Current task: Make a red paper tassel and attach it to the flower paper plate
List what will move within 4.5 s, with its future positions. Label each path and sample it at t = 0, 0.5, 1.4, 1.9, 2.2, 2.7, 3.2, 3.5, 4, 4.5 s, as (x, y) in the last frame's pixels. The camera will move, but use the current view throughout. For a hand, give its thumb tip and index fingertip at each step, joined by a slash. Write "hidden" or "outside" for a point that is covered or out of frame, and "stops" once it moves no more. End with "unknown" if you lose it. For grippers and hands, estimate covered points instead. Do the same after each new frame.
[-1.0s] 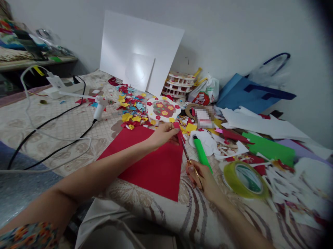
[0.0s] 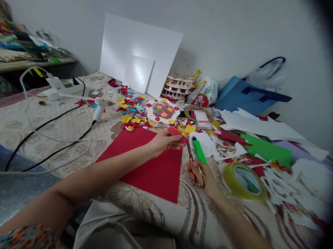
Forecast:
right hand: (191, 160)/(190, 173) (193, 160)/(189, 170) (191, 162)/(191, 172) (190, 162)/(191, 173) (191, 161)/(190, 172) (191, 162)/(192, 174) (190, 166)/(195, 177) stops

